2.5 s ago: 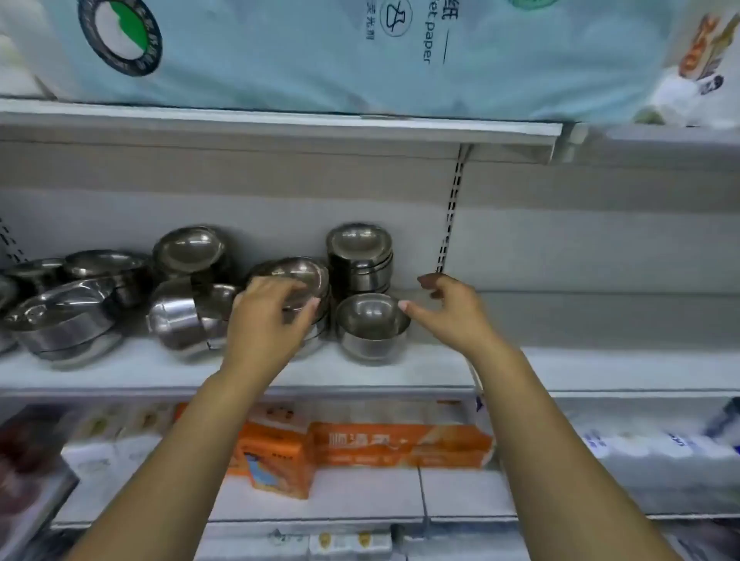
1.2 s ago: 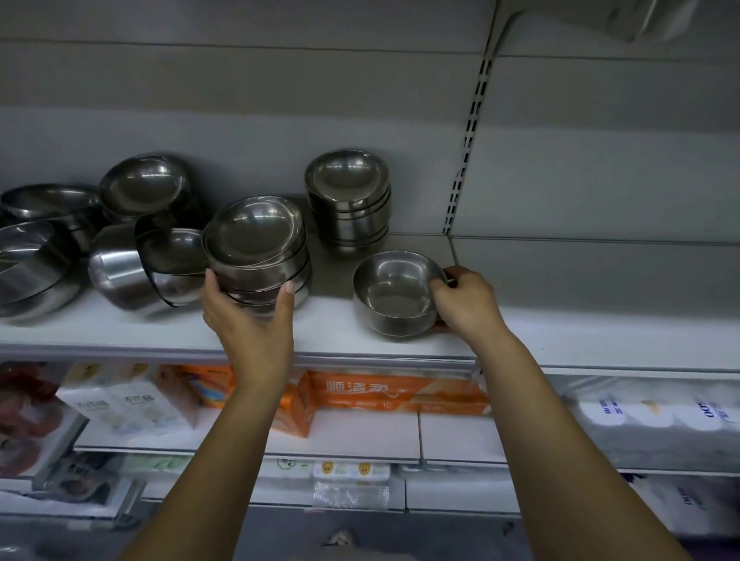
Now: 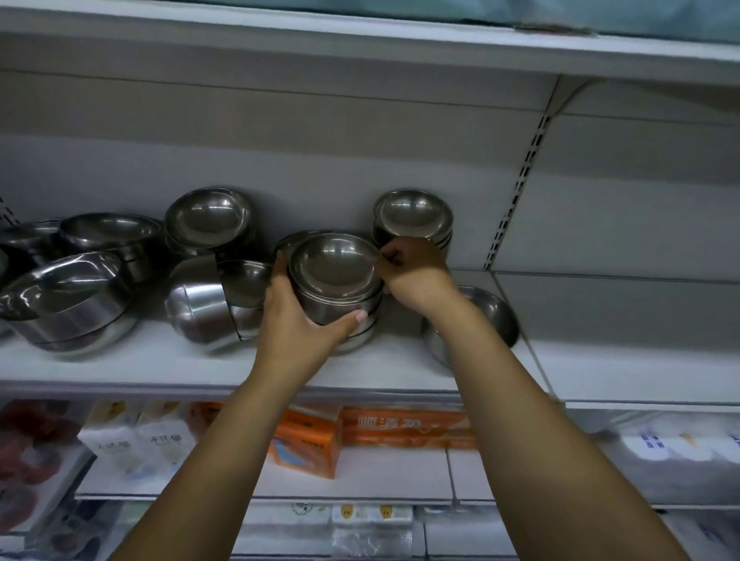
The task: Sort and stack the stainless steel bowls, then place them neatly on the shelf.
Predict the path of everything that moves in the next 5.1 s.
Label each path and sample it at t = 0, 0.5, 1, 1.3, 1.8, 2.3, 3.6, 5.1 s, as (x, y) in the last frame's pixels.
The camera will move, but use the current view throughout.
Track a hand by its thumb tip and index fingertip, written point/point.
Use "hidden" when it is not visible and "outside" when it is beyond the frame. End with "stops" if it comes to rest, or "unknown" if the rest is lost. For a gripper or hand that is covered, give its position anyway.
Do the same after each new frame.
straight-sided steel bowl: (335, 305) (340, 276) (376, 262) (397, 262) (425, 265) (480, 280) (456, 310) (477, 307)
small rounded steel bowl: (336, 267) (420, 221) (536, 255) (520, 274) (509, 274) hidden (511, 271) (511, 271)
short stack of rounded steel bowls: (356, 335) (356, 335) (356, 335) (356, 335) (356, 335) (356, 335) (356, 335) (322, 306)
left hand: (362, 313)/(284, 250) (376, 305)/(307, 255) (417, 292)/(344, 255) (444, 292)/(360, 251) (470, 305)/(383, 243) (516, 326)/(468, 251) (328, 296)/(320, 308) (289, 282)/(300, 296)
right hand: (380, 259)/(382, 275) (463, 237)/(455, 248) (569, 279)/(563, 288) (552, 283)/(543, 305) (552, 270)/(547, 293) (529, 300)/(520, 267) (434, 306)/(446, 288) (350, 331)/(355, 297)

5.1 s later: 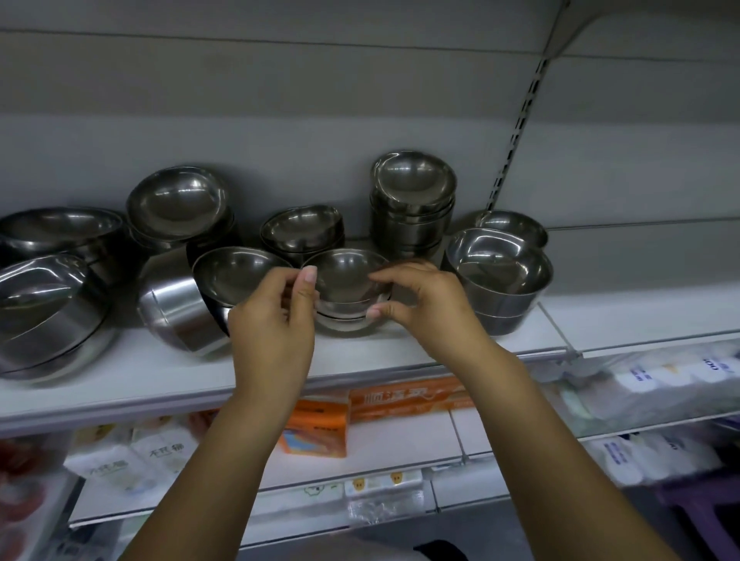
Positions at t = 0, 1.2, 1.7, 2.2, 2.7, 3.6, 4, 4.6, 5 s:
straight-sided steel bowl: (410, 229) (410, 229) (410, 229) (410, 229) (410, 229) (410, 229) (410, 229) (411, 206) (413, 210)
small rounded steel bowl: (414, 180) (418, 171) (426, 167) (565, 173) (594, 256) (594, 269) stops
small rounded steel bowl: (413, 211) (413, 211) (413, 211) (413, 211) (413, 211) (413, 211) (407, 198) (461, 162) (527, 194)
short stack of rounded steel bowls: (346, 289) (383, 267) stops
left hand: (305, 266)/(313, 281) (402, 216)/(374, 200) (417, 216)/(393, 193) (446, 216)/(406, 198) (444, 215)/(389, 192) (403, 193)/(381, 196) (419, 223)/(393, 198) (412, 212)/(382, 206) (389, 207)/(381, 224)
right hand: (370, 312)/(370, 275) (440, 204)/(439, 196) (457, 190)/(451, 175) (562, 212)/(571, 199) (581, 283)/(588, 274) (477, 172)/(473, 185) (444, 195)/(450, 206) (501, 167)/(490, 192) (562, 193)/(554, 228)

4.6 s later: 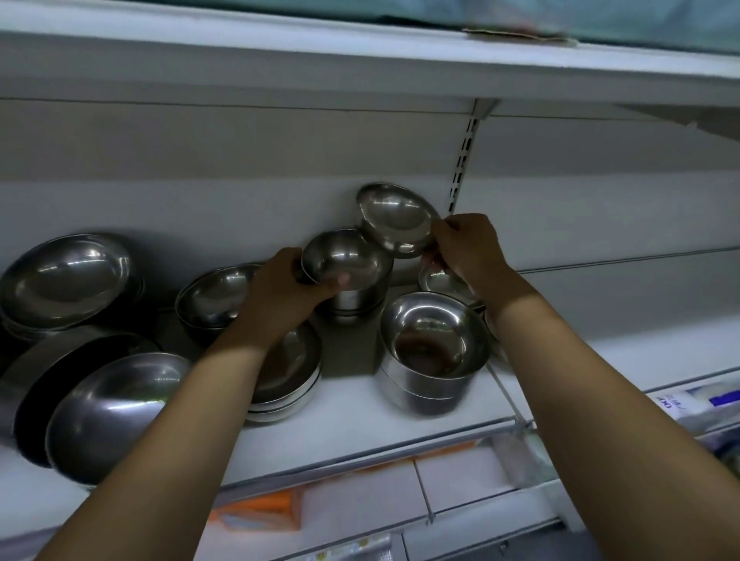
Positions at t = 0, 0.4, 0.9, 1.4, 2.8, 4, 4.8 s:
straight-sided steel bowl: (423, 397) (423, 397) (423, 397) (423, 397) (423, 397) (429, 400) (489, 397)
straight-sided steel bowl: (432, 344) (432, 344) (432, 344) (432, 344) (432, 344) (435, 381) (506, 375)
straight-sided steel bowl: (347, 266) (350, 268) (348, 240) (420, 225) (445, 265) (432, 316) (509, 304)
small rounded steel bowl: (398, 219) (469, 248) (461, 240) (548, 245) (534, 275) stops
left hand: (345, 276)/(315, 267) (323, 267)/(316, 286) (313, 270)/(326, 280) (389, 245)/(399, 275) (411, 259)/(416, 292) (432, 374)/(387, 319) (508, 364)/(449, 294)
right hand: (437, 224)/(429, 249) (502, 249)/(498, 282) (493, 251)/(482, 273) (579, 253)/(563, 271) (519, 288)/(502, 258) (463, 363)/(464, 312) (570, 354)/(549, 312)

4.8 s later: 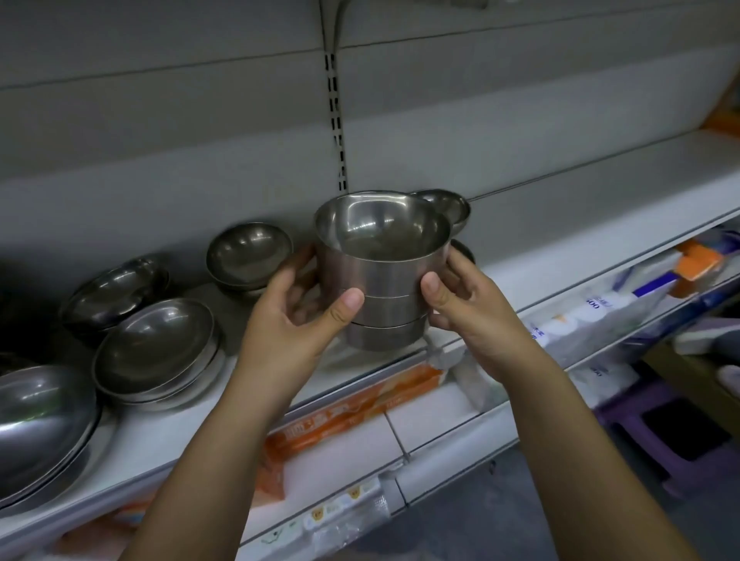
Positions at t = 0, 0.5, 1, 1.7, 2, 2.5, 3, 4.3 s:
straight-sided steel bowl: (384, 334) (662, 325) outside outside outside outside outside outside
straight-sided steel bowl: (384, 309) (693, 293) outside outside outside outside outside outside
straight-sided steel bowl: (383, 241) outside outside outside outside outside outside outside
left hand: (359, 296)/(317, 243) (680, 256)/(598, 212) outside outside/(736, 100) outside/(719, 107) outside/(720, 109) outside/(701, 102) (677, 166)/(648, 152)
right hand: (418, 273)/(413, 239) (737, 258)/(685, 228) outside outside outside outside outside (707, 142)/(701, 131)

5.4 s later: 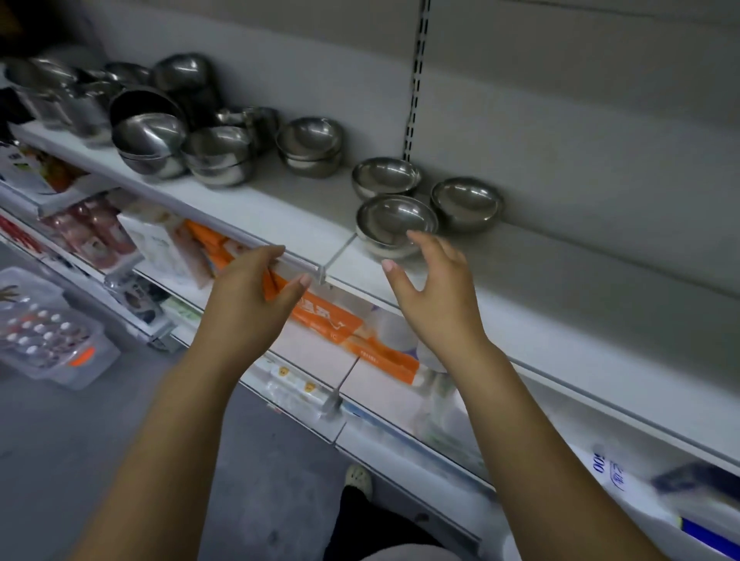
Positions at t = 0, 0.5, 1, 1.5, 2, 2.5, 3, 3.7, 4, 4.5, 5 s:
small rounded steel bowl: (386, 179) (386, 179) (386, 179) (386, 179) (386, 179) (386, 179) (386, 179) (386, 179) (386, 179) (386, 178) (380, 130)
small rounded steel bowl: (395, 224) (395, 224) (395, 224) (395, 224) (395, 224) (395, 224) (378, 205) (293, 171) (289, 169) (304, 177) (303, 174)
short stack of rounded steel bowls: (219, 155) (219, 155) (219, 155) (236, 158) (258, 171) (274, 181) (288, 186) (266, 199) (275, 202) (292, 213) (292, 211)
left hand: (305, 275)/(281, 246) (249, 185)/(228, 173) (188, 149)/(187, 172) (211, 151)/(216, 166) (226, 145)/(240, 163) (257, 171)/(256, 165) (276, 165)/(277, 167) (238, 127)/(296, 155) (263, 137)/(285, 143) (265, 144)/(292, 154) (264, 142)/(295, 152)
right hand: (390, 261)/(407, 233) (307, 180)/(320, 167) (255, 170)/(273, 163) (252, 150)/(256, 154) (292, 165)/(290, 166) (313, 177)/(324, 170) (351, 216)/(346, 204) (275, 191)/(277, 183) (295, 174)/(302, 158) (365, 196)/(372, 187) (365, 146)/(366, 137)

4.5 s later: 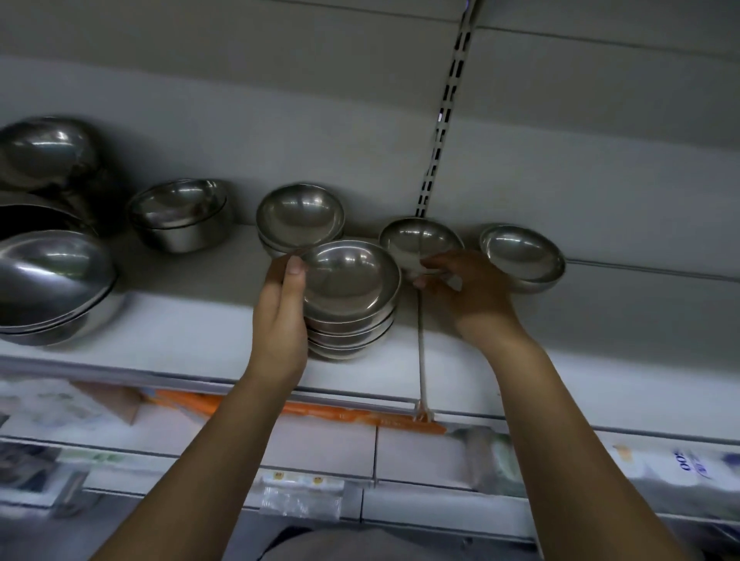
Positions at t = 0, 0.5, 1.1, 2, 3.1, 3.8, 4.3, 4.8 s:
small rounded steel bowl: (419, 245) (422, 198) (334, 262) (393, 263) (394, 297) (397, 286) (398, 318) (495, 388)
small rounded steel bowl: (349, 285) (348, 281) (344, 317) (404, 314) (401, 316) (398, 302) (395, 332) (485, 403)
small rounded steel bowl: (523, 257) (523, 257) (523, 257) (521, 255) (397, 247) (403, 243) (417, 260) (546, 323)
short stack of rounded steel bowls: (350, 340) (352, 338) (347, 340) (411, 339) (407, 339) (399, 332) (391, 349) (475, 417)
left hand: (293, 259)/(318, 255) (296, 259)/(322, 252) (283, 263)/(307, 246) (395, 280)/(351, 231) (374, 265)/(355, 230) (347, 226)/(367, 227) (354, 229)/(389, 232) (470, 268)/(527, 275)
right hand: (419, 281)/(421, 267) (433, 229)/(437, 220) (366, 299)/(360, 297) (492, 282)/(497, 279) (425, 280)/(419, 273) (469, 237)/(436, 237) (479, 265)/(444, 260) (654, 379)/(602, 335)

